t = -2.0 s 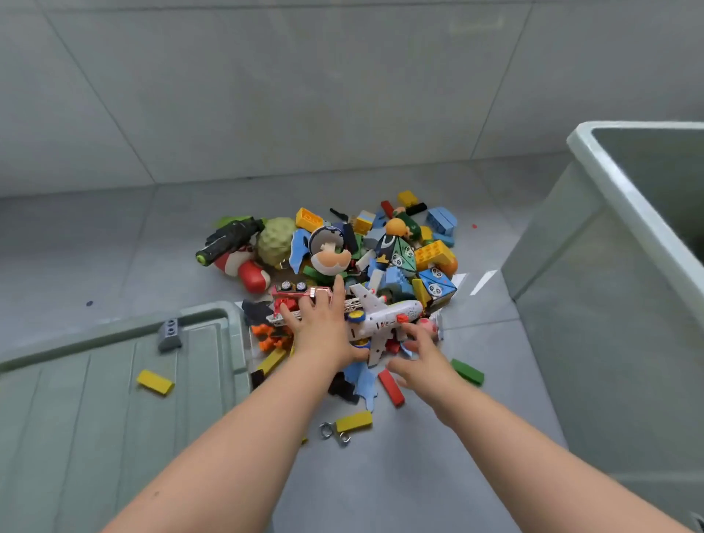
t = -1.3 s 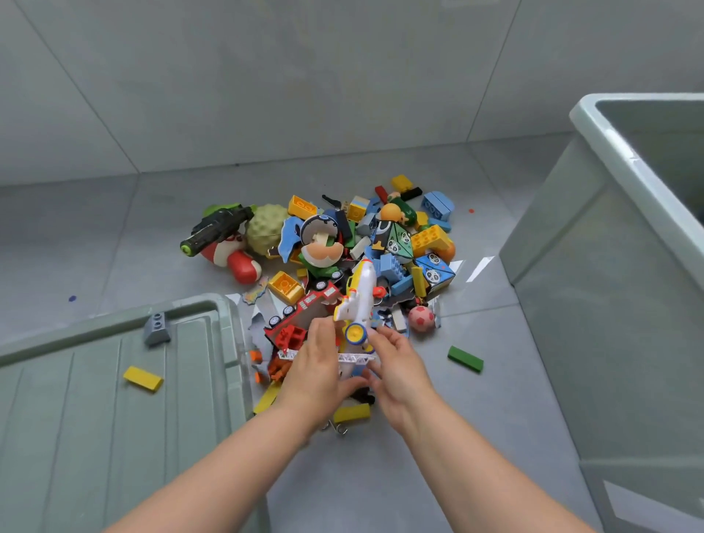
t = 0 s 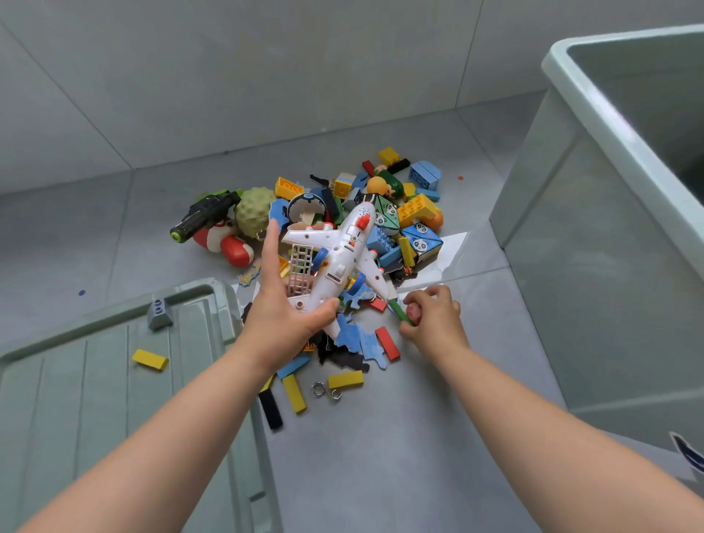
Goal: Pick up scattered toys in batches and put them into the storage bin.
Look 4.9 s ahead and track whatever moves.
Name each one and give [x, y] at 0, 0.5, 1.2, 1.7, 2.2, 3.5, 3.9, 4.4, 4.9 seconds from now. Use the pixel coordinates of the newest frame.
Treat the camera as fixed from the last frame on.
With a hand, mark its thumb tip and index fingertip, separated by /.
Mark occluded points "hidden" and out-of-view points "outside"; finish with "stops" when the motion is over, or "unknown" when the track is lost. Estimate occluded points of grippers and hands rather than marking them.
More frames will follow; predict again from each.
white toy airplane: [341, 262] outside outside hidden hidden hidden hidden hidden hidden
red fire truck with white ladder: [300, 270] outside outside outside hidden hidden hidden hidden hidden
green rectangular block: [399, 311] outside hidden hidden hidden hidden hidden hidden hidden
pink spotted ball: [415, 311] outside outside outside hidden hidden hidden hidden hidden
linked metal puzzle rings: [327, 391] [327, 391] [327, 391] [327, 391] [327, 391] [295, 443] [293, 484] hidden hidden
yellow rectangular block: [345, 379] [345, 379] [345, 379] [345, 379] [345, 379] [358, 387] [319, 391] [286, 452] [279, 471]
dolphin-shaped flat puzzle piece: hidden hidden hidden hidden hidden hidden [298, 422] [281, 432] [261, 447]
left hand: [344, 301]/[282, 211] outside outside [595, 177]/[573, 170] [310, 397]/[264, 329] [276, 412]/[289, 404] [292, 433]/[306, 402] [240, 412]/[285, 390] [210, 434]/[255, 408]
right hand: [407, 321]/[406, 300] outside outside outside [321, 386]/[352, 319] [344, 396]/[356, 365] [293, 421]/[296, 408] [263, 465]/[261, 437] [302, 402]/[311, 392]

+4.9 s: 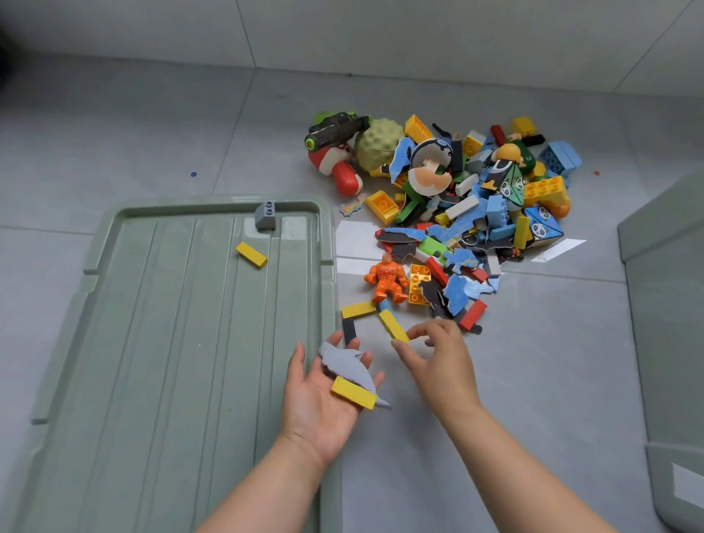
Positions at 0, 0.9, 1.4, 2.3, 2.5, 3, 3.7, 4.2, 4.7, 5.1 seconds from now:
yellow rectangular block: [353, 392] [346, 380] [330, 379] [247, 355] [248, 349] [248, 333] hidden hidden hidden hidden
yellow rectangular block: [393, 326] [301, 375] [278, 367] [156, 360] hidden hidden hidden hidden hidden hidden
yellow rectangular block: [357, 310] [357, 310] [354, 311] [196, 340] [191, 309] [196, 314] hidden hidden hidden hidden
yellow rectangular block: [252, 254] [252, 254] [252, 254] [238, 254] [204, 314] [218, 342] hidden hidden hidden hidden
gray sloped brick: [265, 215] [265, 215] [265, 215] [265, 215] [265, 215] [265, 232] [447, 214] outside outside hidden
light blue rectangular block: [385, 306] [403, 322] [324, 349] [215, 329] [207, 302] [213, 306] hidden hidden hidden hidden
black rectangular block: [349, 331] [394, 328] [295, 379] [201, 358] [196, 327] [187, 330] hidden hidden hidden hidden
dolphin-shaped flat puzzle piece: [349, 366] [326, 356] [318, 364] [242, 351] [241, 343] [239, 324] hidden hidden hidden hidden
left hand: [307, 339]/[348, 330] [287, 336]/[322, 323] [278, 334]/[305, 319] [173, 328]/[197, 309] [174, 311]/[192, 289] [173, 310]/[189, 289] [406, 160]/[479, 160] outside outside [534, 156]/[550, 159]
right hand: [390, 341]/[400, 335] [387, 334]/[417, 308] [361, 325]/[361, 301] [244, 255]/[241, 244] [186, 325]/[188, 299] [263, 238]/[258, 218] [430, 205]/[417, 158] outside outside outside

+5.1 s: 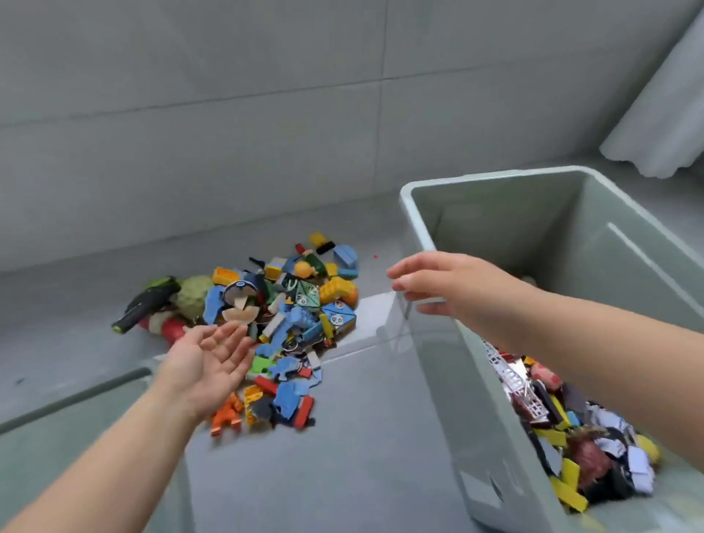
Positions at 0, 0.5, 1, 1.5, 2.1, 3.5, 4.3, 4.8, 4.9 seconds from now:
red rectangular block: [303, 412] [302, 410] [240, 440] [240, 441] hidden hidden hidden hidden hidden
light blue flat puzzle piece: [287, 398] [287, 398] [280, 396] [277, 424] [228, 458] [218, 486] hidden hidden hidden
dark gray flat puzzle piece: [263, 409] [263, 409] [263, 409] [263, 409] [246, 423] [231, 466] [229, 472] [238, 466] [244, 463]
narrow light blue puzzle piece: hidden hidden hidden hidden [266, 381] [285, 408] [205, 500] stops
yellow eight-stud brick: [252, 402] [252, 402] [252, 402] [252, 402] [252, 402] [252, 402] [239, 417] [219, 490] [221, 488]
left hand: [230, 323]/[242, 321] [221, 400]/[242, 405] [237, 407]/[253, 403] [228, 402]/[249, 402] [207, 415]/[239, 413] [224, 435]/[231, 424] [213, 450]/[220, 446] [227, 453]/[243, 444] [228, 451]/[240, 436]
right hand: [397, 282]/[383, 282] [284, 422]/[299, 388] [259, 395]/[273, 369] [268, 408]/[272, 379] [254, 409]/[253, 407] [262, 425]/[283, 398] [231, 438]/[234, 395] [215, 451]/[220, 398] [256, 385]/[259, 362]

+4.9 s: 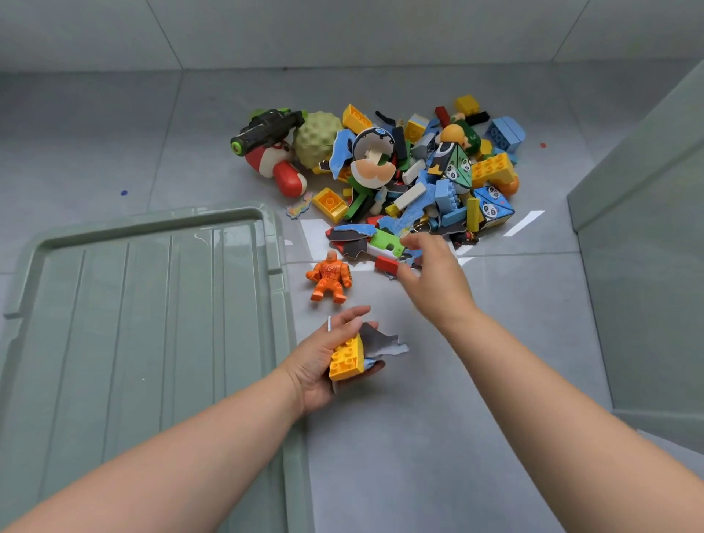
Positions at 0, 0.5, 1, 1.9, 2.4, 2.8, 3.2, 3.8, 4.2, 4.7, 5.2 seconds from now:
dark gray flat puzzle piece: [380, 341] [381, 334] [382, 328] [373, 321] [378, 328] [375, 332] hidden hidden hidden hidden hidden
yellow eight-stud brick: [347, 358] [344, 352] [352, 345] [342, 348] [349, 353] [346, 355] [347, 353] [348, 350] [345, 352] [349, 352] [354, 349]
red rectangular block: [387, 266] [346, 338] [346, 335] [327, 314] [332, 314] [330, 316] [330, 318] [330, 313] [327, 317] [331, 318] [336, 312]
blue patterned puzzle piece: [423, 255] [423, 255] [421, 259] [349, 335] [354, 336] [352, 340] [354, 341] [368, 337] [366, 338] [372, 339] [379, 327]
small dark-backed puzzle pieces: hidden [393, 272] [393, 272] [390, 289] [427, 319] [428, 316] [369, 320] [388, 319] [386, 323] [386, 328] hidden
red rectangular block: hidden hidden hidden [425, 273] [425, 273] [425, 273] [425, 273] [417, 267] [423, 267] [433, 286] [401, 297]
white rectangular block: hidden hidden hidden [449, 250] [449, 250] [449, 250] [449, 250] hidden hidden hidden [416, 295]
forked blue and black puzzle piece: hidden hidden hidden hidden hidden [430, 256] [430, 256] [430, 262] [430, 266] [428, 313] [421, 309]
left hand: [364, 323]/[373, 310] [360, 297]/[370, 296] [369, 304]/[369, 299] [357, 304]/[359, 295] [360, 308]/[362, 299] [359, 310]/[358, 300] [366, 307]/[372, 296] [374, 314]/[365, 307] [367, 320]/[362, 313] [372, 321]/[362, 315] [376, 306]/[372, 306]
right hand: [397, 258]/[401, 233] [333, 346]/[341, 338] [430, 264]/[423, 243] [383, 295]/[391, 278] [428, 292]/[431, 300] [422, 317]/[427, 319] [360, 315]/[361, 313] [416, 267]/[425, 245] [430, 280]/[438, 254] [441, 296]/[442, 286] [404, 301]/[411, 283]

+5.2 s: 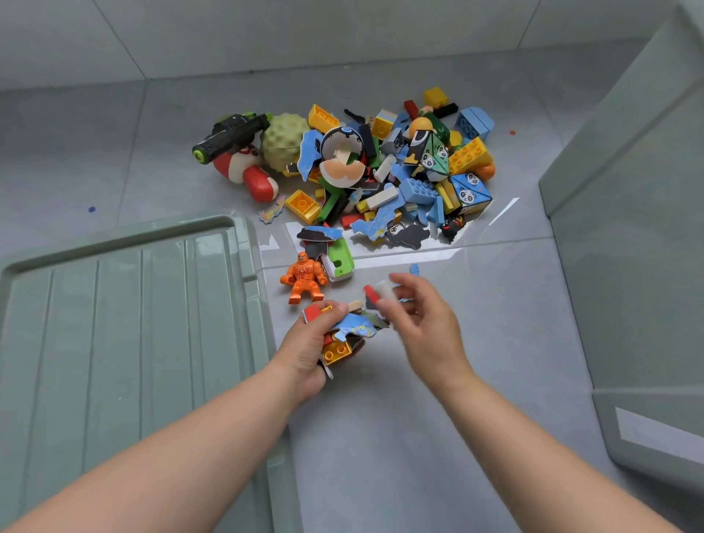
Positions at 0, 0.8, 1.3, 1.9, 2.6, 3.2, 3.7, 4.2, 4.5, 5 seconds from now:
yellow eight-stud brick: [336, 349] [322, 353] [316, 356] [376, 216] outside stops
red rectangular block: [313, 314] [298, 320] [291, 321] [352, 143] hidden hidden hidden hidden hidden hidden
red rectangular block: [373, 295] [337, 337] [332, 339] [418, 171] hidden hidden hidden hidden hidden hidden
white rectangular block: [386, 292] [348, 330] [343, 334] [447, 152] hidden hidden hidden hidden hidden hidden
forked blue and black puzzle piece: [400, 304] [388, 299] [383, 297] [492, 106] outside hidden hidden hidden hidden hidden
orange action figure: [304, 277] [304, 277] [304, 277] [304, 277] [304, 277] [304, 277] [305, 282] [307, 287] [313, 285] [318, 285]
green, white and orange toy gun: [338, 259] [338, 259] [338, 259] [338, 259] [338, 259] [338, 259] [341, 253] [333, 289] [296, 304] [305, 303]
stack of blue and black puzzle pieces: [318, 237] [318, 237] [318, 237] [318, 237] [318, 237] [318, 237] [318, 237] [318, 237] [314, 238] [364, 245]
left hand: [351, 306]/[348, 306] [342, 307]/[333, 309] [336, 307]/[327, 310] [418, 127]/[409, 127] outside [319, 271]/[299, 242] [324, 270]/[297, 235] [318, 254]/[314, 258] [292, 265]/[294, 268] [275, 248]/[302, 262]
right hand: [377, 299]/[383, 280] [380, 318]/[375, 301] [370, 308]/[393, 272] [464, 110]/[475, 103] outside [479, 181]/[457, 163] [332, 257]/[358, 226] [324, 307]/[326, 283] [298, 250]/[309, 218] [356, 241]/[366, 222]

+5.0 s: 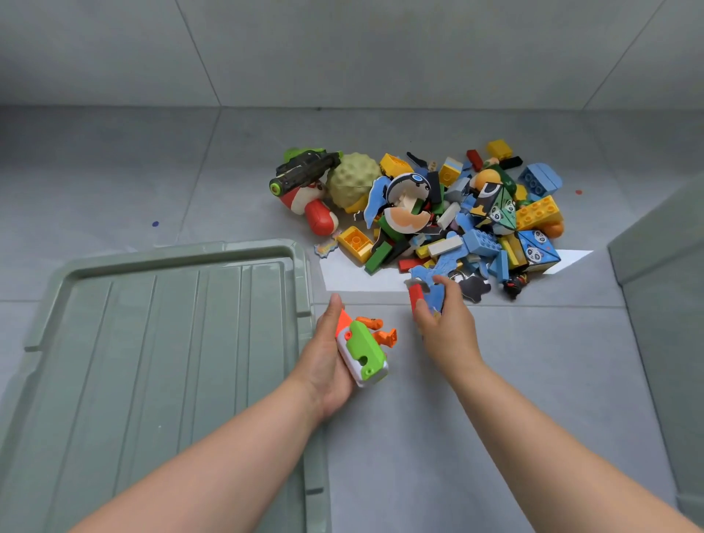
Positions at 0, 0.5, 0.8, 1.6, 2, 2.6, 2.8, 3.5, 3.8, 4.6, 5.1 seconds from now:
orange action figure: [376, 332] [386, 324] [391, 338] [391, 342] [551, 363] outside outside hidden hidden hidden hidden
green, white and orange toy gun: [362, 349] [377, 349] [375, 354] [372, 362] [522, 284] outside outside hidden hidden hidden hidden
stack of blue and black puzzle pieces: [427, 295] [363, 343] [360, 347] [363, 355] [493, 262] hidden hidden hidden hidden hidden hidden
handful of puzzle pieces and blocks: [451, 273] [451, 273] [435, 273] [448, 336] [579, 195] outside outside hidden hidden hidden hidden
bent metal puzzle ring: hidden hidden hidden [444, 389] [444, 389] [444, 389] [444, 389] [444, 389] [446, 375] [426, 339] [417, 338]
small square yellow brick: hidden hidden hidden hidden [477, 312] [477, 312] [477, 312] [477, 312] [474, 302] [411, 349] [406, 347]
light blue rectangular block: hidden hidden hidden [469, 298] [491, 300] [491, 300] [491, 300] [491, 300] [484, 288] [427, 362] [416, 362]
dark gray animal-shaped puzzle piece: hidden hidden hidden hidden [485, 351] [485, 351] [485, 351] [485, 351] [485, 351] [476, 342] [391, 358]
left hand: [342, 291]/[364, 306] [356, 288]/[383, 300] [352, 293]/[379, 309] [358, 299]/[381, 315] [474, 155]/[538, 193] outside outside [476, 336]/[446, 285] [457, 381]/[453, 336] [399, 308]/[433, 317] [388, 310]/[421, 315]
right hand: [420, 290]/[430, 271] [398, 288]/[392, 259] [420, 282]/[432, 240] [465, 346]/[442, 318] [561, 196]/[573, 167] outside outside [532, 348]/[511, 287] [473, 309]/[486, 291] [467, 350]/[481, 329] [449, 311]/[464, 288]

